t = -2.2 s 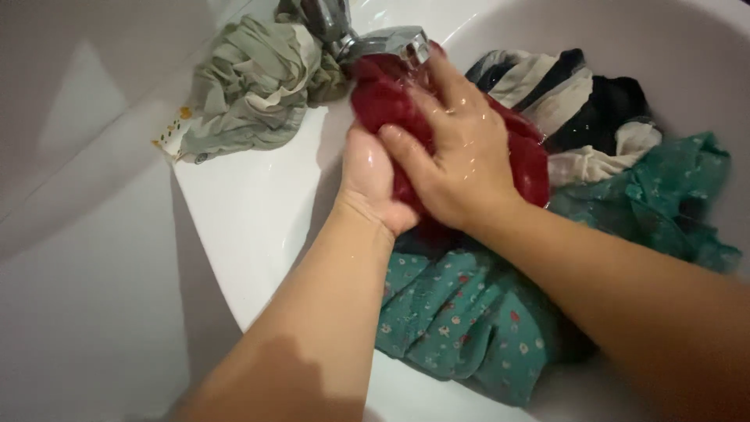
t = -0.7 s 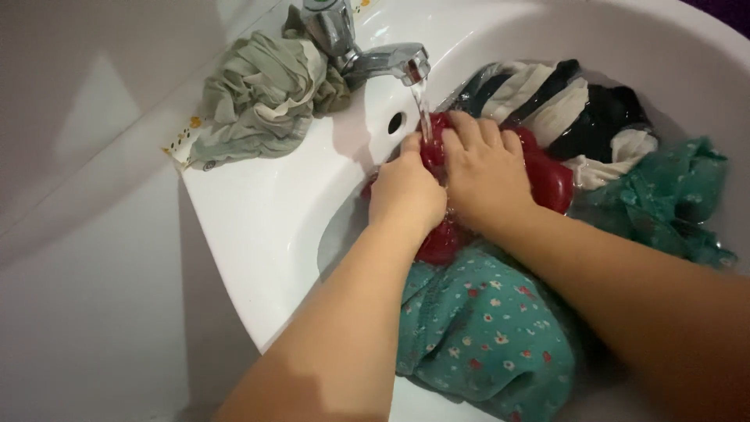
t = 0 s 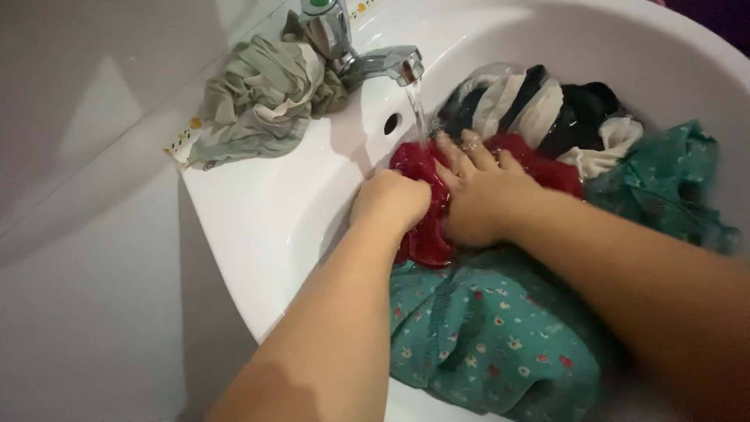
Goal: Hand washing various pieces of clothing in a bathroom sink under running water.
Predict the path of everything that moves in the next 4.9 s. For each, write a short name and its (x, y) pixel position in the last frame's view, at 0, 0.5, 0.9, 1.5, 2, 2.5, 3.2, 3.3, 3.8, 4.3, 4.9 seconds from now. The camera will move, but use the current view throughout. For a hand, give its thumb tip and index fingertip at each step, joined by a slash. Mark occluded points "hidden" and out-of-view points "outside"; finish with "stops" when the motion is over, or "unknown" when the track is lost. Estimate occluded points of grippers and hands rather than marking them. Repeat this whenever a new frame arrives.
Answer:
dark red garment: (445, 193) (453, 168) (468, 141) (460, 161) (444, 231) (440, 227) (432, 184) (432, 185) (457, 171) (450, 171) (427, 186)
left hand: (416, 188)/(403, 188) (440, 163)/(427, 138) (397, 99)/(426, 102) (379, 113)/(410, 106) (428, 167)/(420, 148) (420, 197)/(407, 161) (373, 110)/(403, 103) (393, 109)/(420, 104) (408, 110)/(448, 103) (395, 107)/(442, 95) (400, 121)/(429, 120)
right hand: (448, 232)/(438, 164) (439, 206)/(434, 169) (503, 60)/(455, 60) (514, 63)/(483, 47) (438, 218)/(419, 150) (430, 205)/(420, 150) (426, 100)/(405, 110) (421, 114)/(414, 108) (477, 89)/(484, 76) (444, 103)/(446, 92) (387, 153)/(396, 106)

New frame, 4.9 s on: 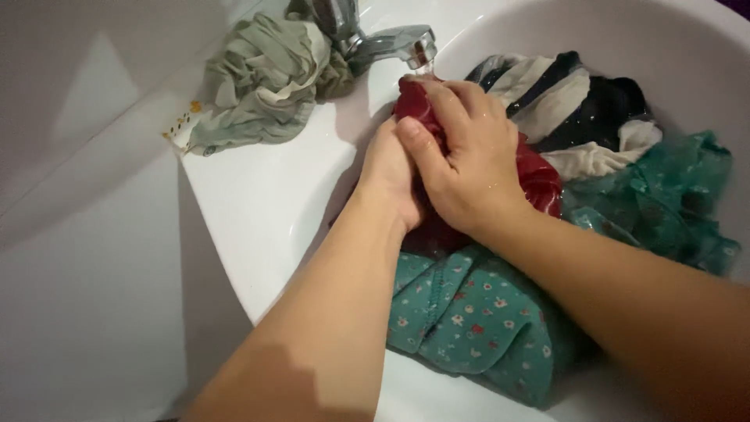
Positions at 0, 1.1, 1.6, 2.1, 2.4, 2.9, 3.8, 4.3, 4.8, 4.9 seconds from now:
dark red garment: (445, 170) (461, 193) (485, 145) (430, 161) (439, 166) (439, 153) (500, 106) (435, 147) (456, 143) (460, 150)
left hand: (422, 101)/(452, 102) (440, 122)/(460, 127) (494, 169)/(466, 90) (469, 185)/(436, 151) (423, 169)/(413, 167) (455, 193)/(435, 120) (493, 109)/(446, 87) (506, 185)/(477, 141) (441, 177)/(437, 162) (440, 156)/(442, 140)
right hand: (408, 132)/(421, 82) (456, 84)/(464, 100) (530, 57)/(528, 53) (432, 156)/(430, 113) (453, 183)/(438, 111) (464, 206)/(447, 137) (533, 108)/(536, 111) (450, 158)/(449, 75) (478, 173)/(473, 131) (474, 173)/(479, 110)

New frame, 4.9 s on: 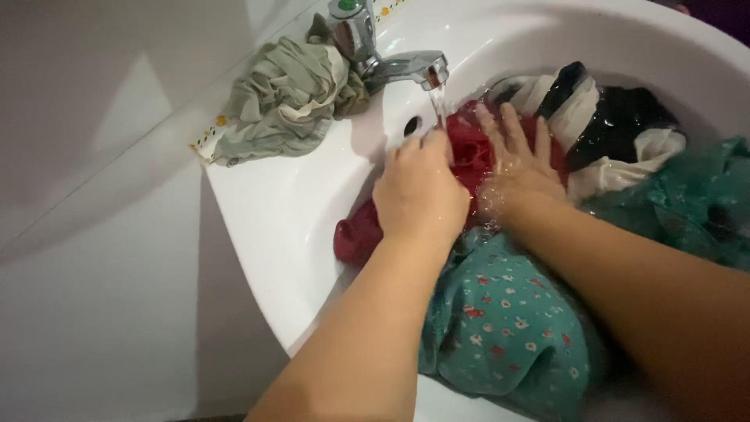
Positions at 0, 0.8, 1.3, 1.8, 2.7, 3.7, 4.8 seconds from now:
dark red garment: (463, 170) (455, 172) (458, 177) (463, 186) (471, 173) (459, 184) (476, 157)
left hand: (443, 176)/(445, 161) (444, 192)/(435, 171) (482, 197)/(477, 131) (449, 177)/(444, 158) (462, 200)/(459, 131) (432, 170)/(440, 153) (471, 182)/(462, 160)
right hand: (477, 191)/(481, 131) (483, 148)/(477, 103) (494, 188)/(474, 141) (478, 136)/(470, 116) (508, 135)/(491, 107) (506, 150)/(509, 137) (502, 148)/(488, 128)

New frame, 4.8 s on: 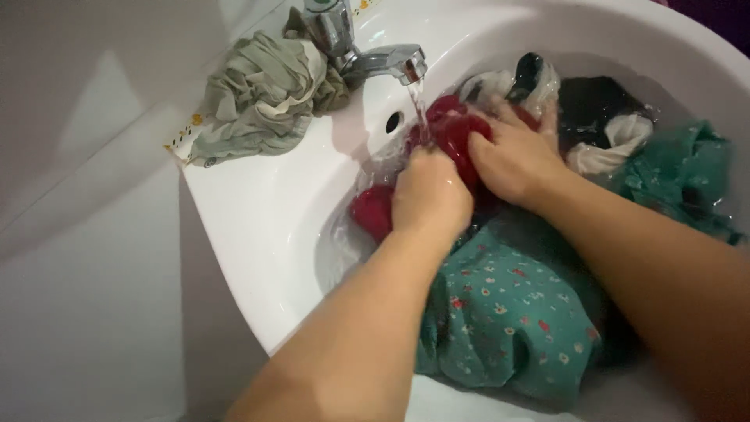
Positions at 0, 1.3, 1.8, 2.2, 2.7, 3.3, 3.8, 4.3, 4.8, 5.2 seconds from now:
dark red garment: (451, 152) (460, 125) (455, 142) (450, 140) (457, 161) (459, 157) (450, 164) (451, 178) (457, 161) (456, 181)
left hand: (446, 177)/(437, 156) (425, 109)/(409, 109) (503, 171)/(444, 94) (500, 200)/(445, 140) (423, 129)/(420, 115) (452, 158)/(430, 147) (441, 207)/(428, 160) (425, 144)/(412, 155) (447, 149)/(447, 100) (446, 173)/(431, 163)
right hand: (476, 143)/(463, 123) (457, 109)/(467, 91) (480, 91)/(486, 90) (452, 150)/(465, 123) (458, 106)/(469, 99) (458, 186)/(448, 147) (465, 156)/(459, 140) (459, 99)/(462, 101) (451, 107)/(440, 101) (441, 149)/(451, 135)

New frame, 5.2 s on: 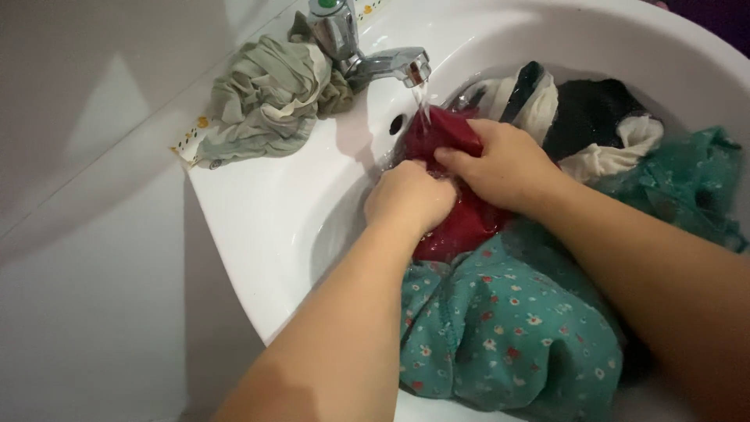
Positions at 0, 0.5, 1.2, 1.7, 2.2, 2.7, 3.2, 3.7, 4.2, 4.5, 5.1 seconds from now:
dark red garment: (455, 188) (452, 179) (452, 169) (447, 170) (443, 178) (472, 140) (456, 147) (491, 151) (471, 160) (471, 170) (459, 154)
chrome tap knob with green cap: (333, 23) (333, 23) (333, 23) (333, 23) (333, 23) (333, 23) (333, 23) (333, 23) outside (326, 10) (331, 11)
left hand: (445, 179)/(429, 170) (455, 201)/(424, 141) (431, 158)/(413, 127) (460, 217)/(425, 155) (435, 197)/(420, 184) (488, 178)/(451, 92) (500, 197)/(459, 122) (486, 179)/(451, 139) (481, 172)/(449, 144) (482, 176)/(449, 140) (466, 188)/(447, 146)
right hand: (440, 155)/(450, 142) (452, 165)/(457, 131) (454, 145)/(454, 133) (451, 183)/(460, 126) (455, 186)/(459, 152) (490, 94)/(504, 65) (476, 138)/(495, 72) (431, 13)/outside (342, 25)/(354, 3) (301, 36)/(349, 21) (460, 164)/(453, 103)

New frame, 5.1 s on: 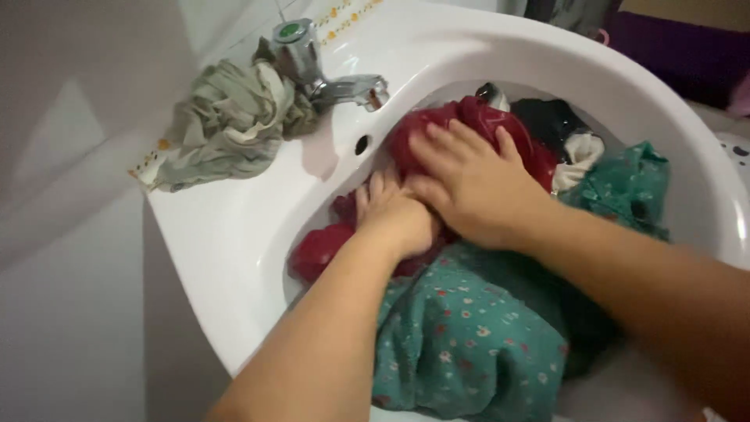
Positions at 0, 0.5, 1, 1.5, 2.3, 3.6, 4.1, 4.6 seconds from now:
dark red garment: (428, 176) (432, 169) (431, 176) (429, 190) (410, 203) (406, 203) (422, 179) (425, 178)
crumpled gray-green garment: (234, 121) (234, 121) (234, 121) (234, 121) (291, 117) (273, 82) (267, 99) (267, 99)
left hand: (436, 206)/(419, 168) (428, 231)/(417, 173) (438, 195)/(412, 149) (422, 190)/(402, 167) (270, 67)/(280, 79) (278, 71)/(250, 44) (417, 215)/(409, 185) (404, 207)/(404, 160)
right hand: (427, 185)/(419, 131) (440, 211)/(447, 183) (437, 136)/(455, 117) (436, 209)/(438, 177) (433, 212)/(435, 177) (419, 202)/(426, 161) (429, 215)/(429, 186) (430, 190)/(436, 180)

